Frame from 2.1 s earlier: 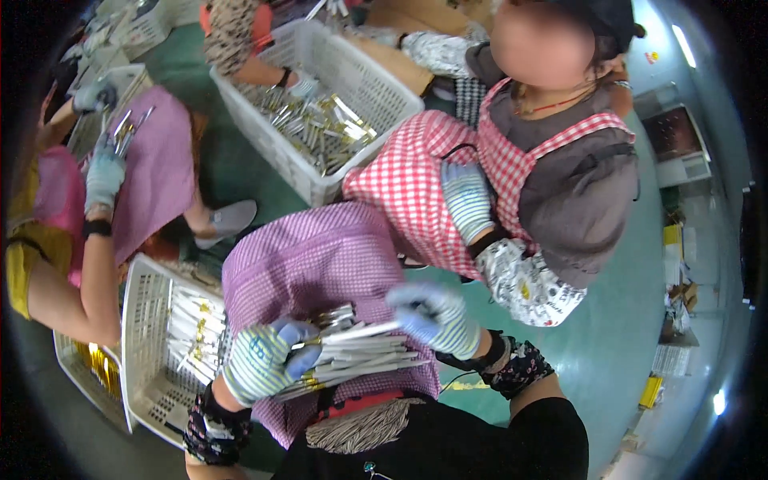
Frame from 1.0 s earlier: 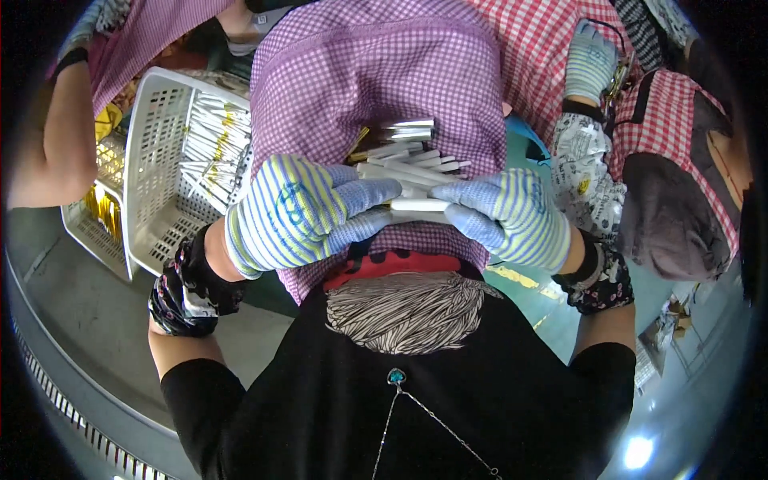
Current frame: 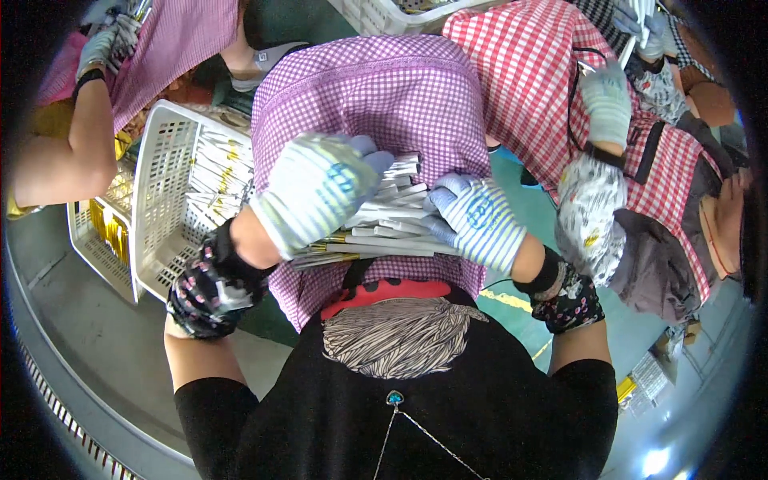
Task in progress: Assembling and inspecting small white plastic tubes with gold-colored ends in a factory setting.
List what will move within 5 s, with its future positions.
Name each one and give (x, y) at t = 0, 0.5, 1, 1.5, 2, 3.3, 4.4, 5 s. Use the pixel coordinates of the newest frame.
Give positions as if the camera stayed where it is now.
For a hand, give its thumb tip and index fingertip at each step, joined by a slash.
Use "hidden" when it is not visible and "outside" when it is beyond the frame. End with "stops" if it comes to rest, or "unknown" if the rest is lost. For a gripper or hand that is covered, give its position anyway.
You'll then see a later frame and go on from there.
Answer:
white plastic tube: hidden (458, 179) (462, 196) (400, 279) (404, 282) hidden hidden hidden
gold ferrule with clear cap: hidden (397, 169) (387, 181) (338, 284) (340, 284) hidden hidden hidden
white plastic tube: hidden hidden hidden hidden hidden (525, 189) (447, 177) (413, 262)
gold ferrule with clear cap: hidden hidden hidden hidden hidden (379, 167) (351, 186) (351, 265)
left hand: (373, 189)/(383, 167) (389, 169)/(384, 153) (338, 189)/(355, 168) (347, 301)/(354, 271) (329, 298)/(342, 273) (353, 170)/(357, 156) (321, 206)/(335, 189) (336, 288)/(348, 253)
right hand: (431, 222)/(436, 202) (476, 197)/(477, 177) (476, 217)/(476, 193) (438, 287)/(431, 258) (434, 254)/(427, 236) (552, 190)/(526, 177) (484, 188)/(488, 154) (443, 272)/(437, 259)

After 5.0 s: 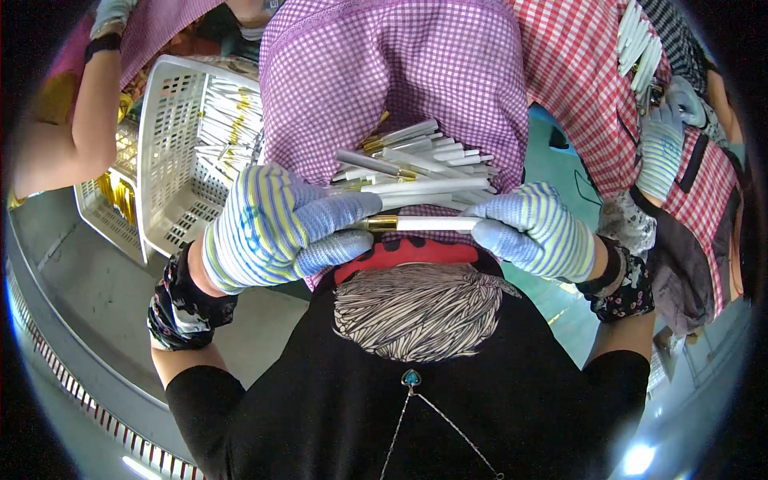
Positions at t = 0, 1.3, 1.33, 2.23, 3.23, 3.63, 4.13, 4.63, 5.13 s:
white plastic tube: hidden (514, 121) (504, 121) (443, 194) (438, 248) (419, 222) hidden hidden hidden
white plastic tube: hidden hidden hidden hidden hidden hidden hidden (467, 145) (486, 130)
gold ferrule with clear cap: hidden hidden hidden hidden hidden hidden hidden (374, 88) (404, 112)
left hand: (351, 249)/(366, 209) (386, 144)/(372, 126) (384, 147)/(371, 128) (380, 208)/(380, 174) (352, 250)/(374, 219) (362, 202)/(378, 169) (390, 142)/(398, 113) (364, 105)/(368, 82) (386, 133)/(403, 97)
right hand: (474, 237)/(466, 221) (533, 140)/(540, 117) (527, 143)/(532, 117) (486, 201)/(492, 178) (490, 190)/(472, 180) (432, 161)/(434, 148) (486, 161)/(484, 129) (485, 149)/(469, 114) (499, 151)/(485, 100)

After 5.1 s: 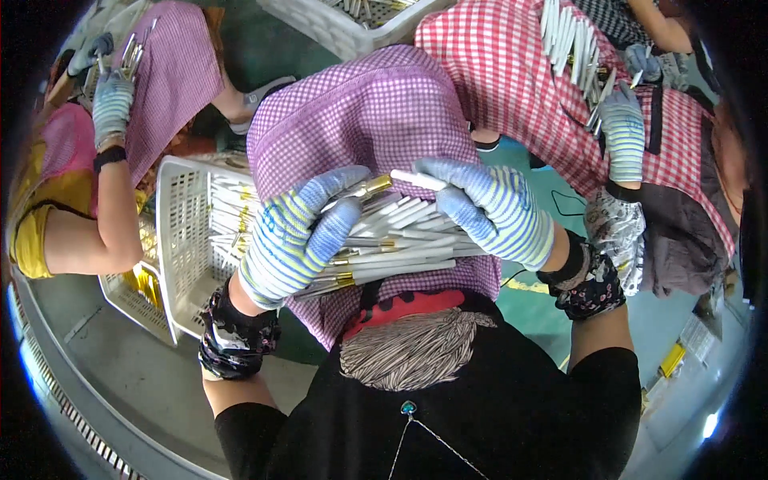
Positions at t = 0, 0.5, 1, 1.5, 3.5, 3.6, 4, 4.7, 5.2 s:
white plastic tube: (434, 184) (412, 235) (409, 267) (409, 280) hidden hidden hidden hidden hidden
gold ferrule with clear cap: (362, 188) (357, 244) (377, 274) (340, 288) hidden hidden hidden hidden hidden
white plastic tube: hidden hidden hidden hidden (458, 165) (453, 162) (407, 237) (397, 275) hidden
gold ferrule with clear cap: hidden hidden hidden hidden (359, 201) (348, 198) (321, 250) (335, 285) hidden
left hand: (348, 211)/(356, 177) (347, 263)/(349, 229) (368, 292)/(360, 259) (325, 298)/(333, 272) (328, 230)/(344, 192) (324, 226)/(337, 188) (312, 258)/(321, 231) (321, 304)/(329, 275) (345, 220)/(352, 201)
right hand: (441, 200)/(417, 161) (444, 229)/(416, 201) (415, 272)/(406, 256) (417, 222)/(408, 196) (443, 165)/(420, 154) (460, 155)/(435, 139) (447, 239)/(436, 212) (424, 211)/(408, 190) (389, 215)/(387, 205)

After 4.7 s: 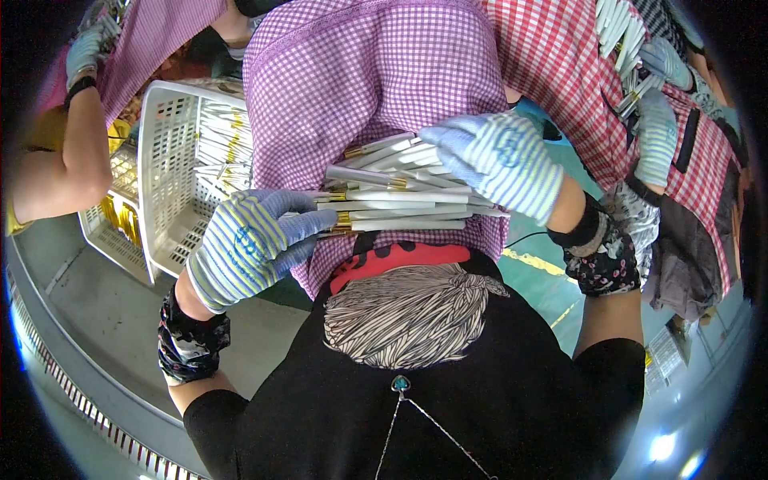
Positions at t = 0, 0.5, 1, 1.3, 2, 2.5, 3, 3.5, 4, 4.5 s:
white plastic tube: hidden hidden hidden (414, 127) (508, 104) (498, 106) (424, 216) (419, 271) (424, 252) (374, 237)
gold ferrule with clear cap: hidden hidden hidden (331, 88) (328, 144) (355, 149) (325, 219) (365, 275) (350, 267) (331, 276)
bundle of white tubes with gold ends: (394, 208) (394, 208) (394, 208) (394, 208) (394, 208) (394, 208) (394, 208) (394, 208) (394, 208) (338, 230)
left hand: (314, 247)/(329, 214) (355, 154)/(366, 133) (379, 165)/(399, 126) (327, 92)/(334, 77) (306, 163)/(312, 133) (341, 173)/(354, 131) (327, 238)/(343, 204) (345, 292)/(354, 261) (337, 190)/(354, 165) (281, 225)/(288, 193)
right hand: (446, 158)/(430, 131) (403, 155)/(401, 144) (410, 169)/(396, 153) (470, 136)/(464, 115) (456, 115)/(422, 96) (459, 110)/(426, 92) (475, 211)/(466, 183) (443, 279)/(447, 264) (451, 258)/(451, 233) (395, 230)/(382, 196)

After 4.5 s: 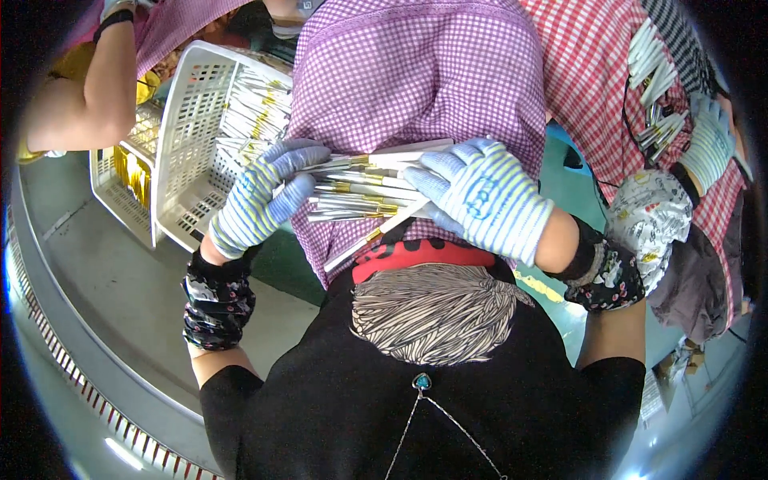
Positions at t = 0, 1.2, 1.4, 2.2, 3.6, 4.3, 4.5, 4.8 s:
bundle of white tubes with gold ends: (378, 190) (391, 166) (388, 161) (369, 141) (376, 88) (375, 94) (368, 90) (356, 56)
left hand: (312, 186)/(323, 157) (300, 198)/(304, 217) (302, 200)/(309, 214) (314, 187)/(331, 164) (331, 158)/(331, 143) (319, 135)/(320, 116) (291, 108)/(288, 82) (299, 28)/(292, 14)
right hand: (428, 208)/(418, 173) (388, 180)/(367, 128) (388, 177)/(367, 132) (366, 161)/(348, 124) (374, 135)/(349, 89) (378, 124)/(347, 89) (351, 100)/(324, 79) (334, 67)/(323, 49)

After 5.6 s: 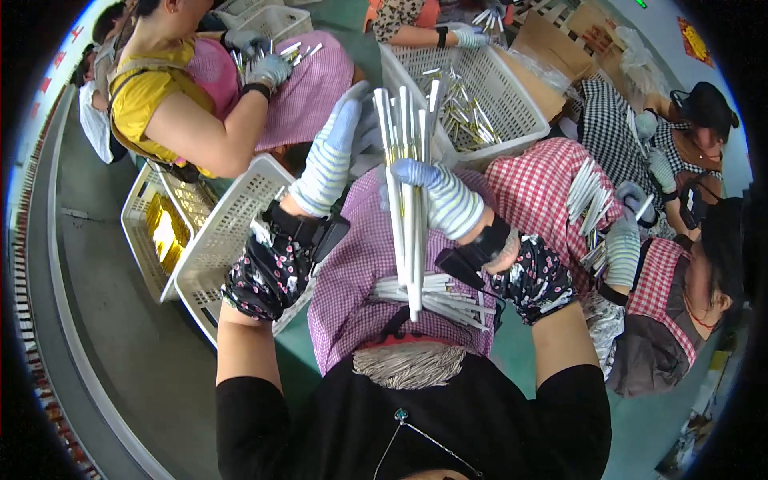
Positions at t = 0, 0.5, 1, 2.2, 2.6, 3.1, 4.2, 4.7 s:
bundle of white tubes with gold ends: (408, 192) (390, 262) (383, 268) (345, 187) (251, 263) (268, 311) (260, 295) (249, 297)
left hand: (354, 102)/(370, 88) (390, 166)/(424, 178) (370, 162)/(407, 189) (358, 253)/(364, 235) (261, 300)/(260, 297) (233, 311)/(235, 313) (275, 316)/(273, 319) (250, 291)/(254, 292)
right hand: (399, 160)/(379, 165) (394, 235)/(357, 236) (382, 249)/(351, 251) (375, 199)/(370, 173) (379, 178)/(380, 163) (385, 175)/(383, 169) (403, 169)/(407, 172) (403, 167)/(406, 170)

